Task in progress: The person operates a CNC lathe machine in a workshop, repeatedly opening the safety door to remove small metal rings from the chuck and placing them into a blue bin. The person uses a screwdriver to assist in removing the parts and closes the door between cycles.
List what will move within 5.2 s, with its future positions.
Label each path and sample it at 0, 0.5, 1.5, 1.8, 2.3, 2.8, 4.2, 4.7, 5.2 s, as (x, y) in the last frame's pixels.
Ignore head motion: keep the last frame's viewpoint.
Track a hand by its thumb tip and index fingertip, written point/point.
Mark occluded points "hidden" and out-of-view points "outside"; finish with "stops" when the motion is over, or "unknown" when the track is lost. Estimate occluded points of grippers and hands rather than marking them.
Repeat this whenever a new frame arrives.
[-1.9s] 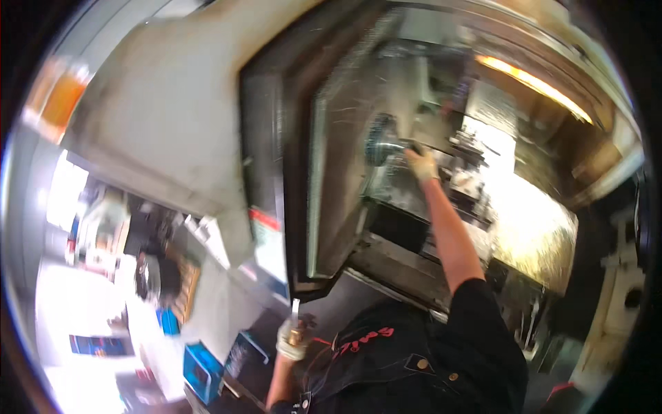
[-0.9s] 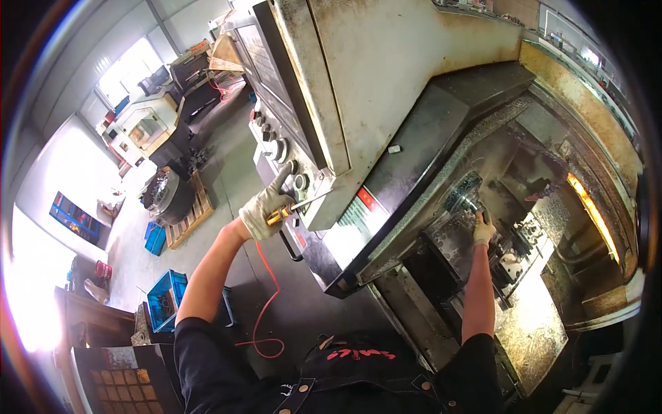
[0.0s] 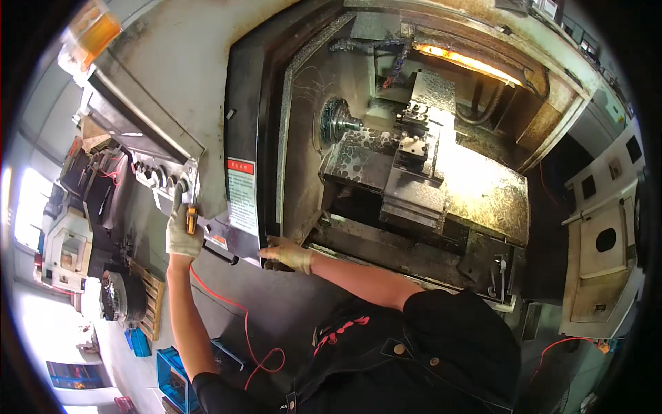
orange-handled screwdriver: (192, 207) (264, 326) (275, 353) (292, 389) (319, 413) (338, 407) (301, 399) (304, 393) (325, 368)
dark gray sliding lathe door with clean warning label: (246, 160) (263, 183) (239, 285) (239, 285) hidden hidden hidden hidden hidden
small metal ring: hidden (328, 279) (278, 318) (219, 331) (215, 387) (222, 409) (184, 380) (184, 395) outside
left hand: (191, 226)/(194, 211) (276, 334)/(267, 328) (283, 365)/(278, 360) (301, 394)/(297, 392) (324, 411)/(325, 413) (334, 402)/(339, 405) (299, 392)/(307, 394) (300, 385)/(310, 393) (316, 360)/(328, 365)
right hand: (259, 255)/(261, 243) (317, 269)/(314, 269) (270, 307)/(267, 303) (214, 326)/(212, 327) (210, 389)/(214, 389) (218, 412)/(222, 407) (177, 379)/(182, 381) (185, 396)/(190, 398) outside

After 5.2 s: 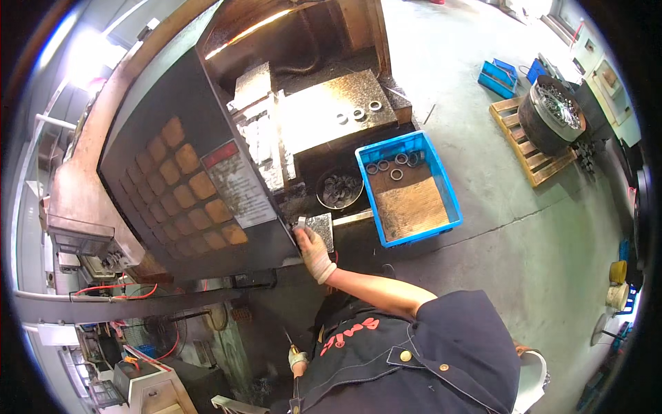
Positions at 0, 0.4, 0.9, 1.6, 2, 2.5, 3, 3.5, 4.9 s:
orange-handled screwdriver: (292, 345) (280, 322) (276, 315) (254, 335) (252, 298) (240, 238) (245, 231) (224, 207) (212, 184)
dark sliding lathe door with orange-stained grid window: (191, 186) (188, 191) (169, 202) (150, 222) (141, 214) (119, 191) stops
small metal ring: (301, 221) (303, 220) (290, 221) (228, 235) (210, 239) (228, 190) (218, 196) hidden hidden
left hand: (302, 349)/(293, 344) (289, 331)/(282, 325) (282, 324)/(278, 320) (266, 341)/(260, 336) (259, 307)/(254, 302) (243, 251)/(242, 247) (246, 241)/(244, 238) (226, 221)/(224, 217) (216, 196)/(215, 193)
right hand: (296, 231)/(292, 230) (297, 229)/(295, 228) (284, 226)/(281, 223) (224, 240)/(223, 239) (204, 240)/(207, 236) (224, 198)/(229, 199) (215, 203)/(216, 205) (210, 144)/(218, 142) (215, 140)/(216, 144)

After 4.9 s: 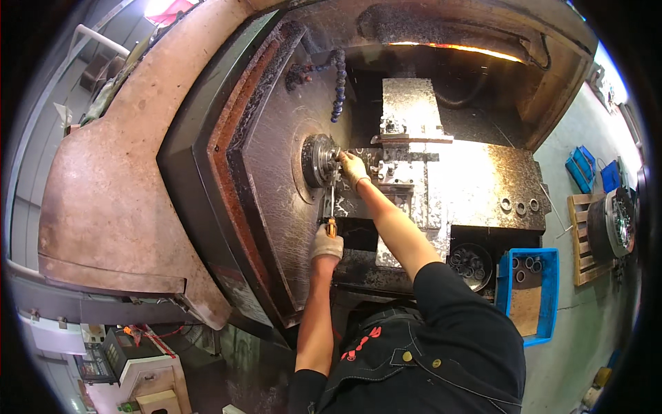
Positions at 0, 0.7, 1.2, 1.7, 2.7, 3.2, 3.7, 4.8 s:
orange-handled screwdriver: (332, 216) (334, 223) (350, 236) (316, 333) (186, 326) (191, 310) (206, 307) (370, 375)
dark sliding lathe door with orange-stained grid window: (197, 212) (197, 212) (197, 212) (197, 212) (197, 212) (197, 212) (213, 271) (369, 333)
small shiny metal ring: (337, 156) (343, 166) (343, 163) (354, 150) (342, 161) (355, 172) hidden (454, 366)
left hand: (336, 236)/(331, 228) (336, 243)/(330, 237) (349, 255)/(343, 245) (325, 344)/(320, 335) (196, 329)/(185, 319) (197, 319)/(183, 309) (209, 316)/(198, 303) (362, 385)/(368, 379)
right hand: (342, 151)/(339, 155) (341, 162)/(341, 161) (337, 162)/(338, 160) (341, 158)/(345, 150) (337, 160)/(339, 154) (339, 177)/(339, 172) (296, 339)/(299, 319) (464, 353)/(458, 346)

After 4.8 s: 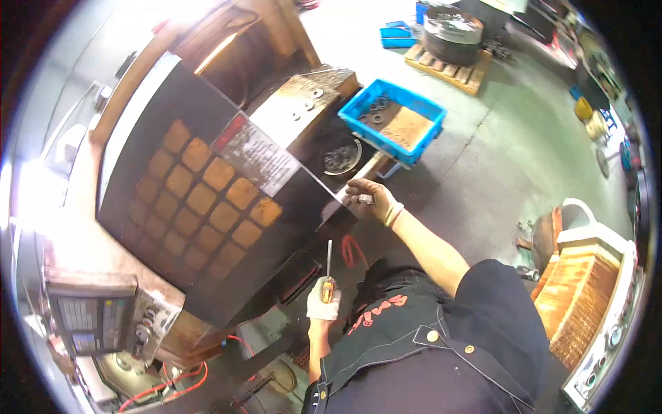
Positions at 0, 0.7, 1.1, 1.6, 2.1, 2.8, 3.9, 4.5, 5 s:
orange-handled screwdriver: (328, 277) (438, 260) (443, 278) (425, 324) (390, 379) (384, 400) (448, 359) (461, 344) (456, 335)
dark gray sliding lathe door with clean warning label: hidden outside outside outside outside outside outside outside (564, 391)
dark sliding lathe door with orange-stained grid window: (207, 202) (325, 192) (325, 192) (325, 192) (325, 192) (325, 192) hidden hidden hidden
small shiny metal ring: (365, 199) (494, 237) (484, 297) (448, 354) (407, 402) outside hidden hidden hidden
left hand: (334, 291)/(331, 283) (426, 271)/(427, 263) (427, 284)/(431, 277) (409, 321)/(417, 317) (378, 373)/(388, 369) (376, 394)/(385, 392) (443, 354)/(447, 354) (449, 340)/(454, 343) (445, 332)/(450, 334)
right hand: (358, 185)/(349, 188) (498, 227)/(492, 227) (492, 292)/(486, 290) (445, 347)/(445, 348) (409, 407)/(413, 401) outside outside outside (489, 409)/(493, 400)

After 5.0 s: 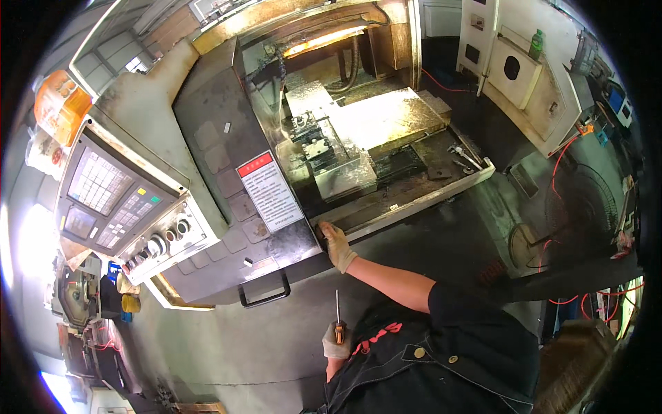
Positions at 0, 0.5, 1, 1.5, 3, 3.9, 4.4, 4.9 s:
orange-handled screwdriver: (338, 322) (355, 313) (367, 305) (369, 304) (369, 304) (350, 319) (338, 322) (332, 292)
dark gray sliding lathe door with clean warning label: (234, 181) (232, 181) (230, 182) (233, 178) (238, 175) (238, 186) (238, 190) (217, 177)
left hand: (347, 330)/(343, 326) (361, 323)/(357, 317) (373, 313)/(369, 308) (379, 310)/(372, 306) (379, 310)/(372, 305) (358, 325)/(352, 320) (347, 328)/(341, 323) (339, 300)/(334, 296)
right hand: (323, 228)/(318, 224) (319, 224)/(311, 227) (315, 227)/(308, 233) (317, 231)/(312, 233) (316, 228)/(322, 239) (319, 227)/(319, 238) (321, 224)/(318, 232) (309, 233)/(306, 238)

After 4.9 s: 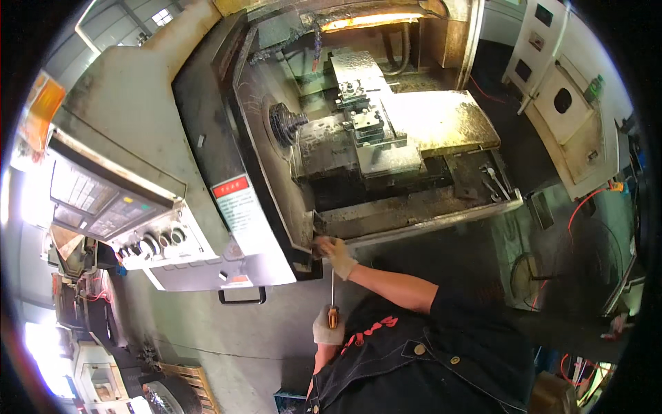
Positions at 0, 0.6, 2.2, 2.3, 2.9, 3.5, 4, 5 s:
orange-handled screwdriver: (333, 305) (334, 249) (311, 158) (307, 161) (318, 239) (212, 301) (199, 267) (206, 248)
dark gray sliding lathe door with clean warning label: (222, 176) (213, 157) (213, 157) (213, 157) (213, 157) (213, 157) (213, 157) (228, 184)
small shiny metal ring: hidden (358, 187) (319, 123) (319, 121) (311, 118) (312, 119) (311, 121) (287, 121)
left hand: (339, 314)/(335, 309) (343, 261)/(331, 256) (315, 171)/(304, 171) (314, 174)/(304, 172) (329, 244)/(322, 241) (213, 301)/(205, 291) (200, 280)/(193, 263) (216, 268)/(203, 251)
right hand: (321, 240)/(316, 242) (353, 203)/(347, 208) (312, 129)/(311, 129) (312, 124)/(312, 126) (308, 130)/(309, 119) (311, 127)/(308, 113) (311, 125)/(311, 115) (304, 265)/(294, 261)

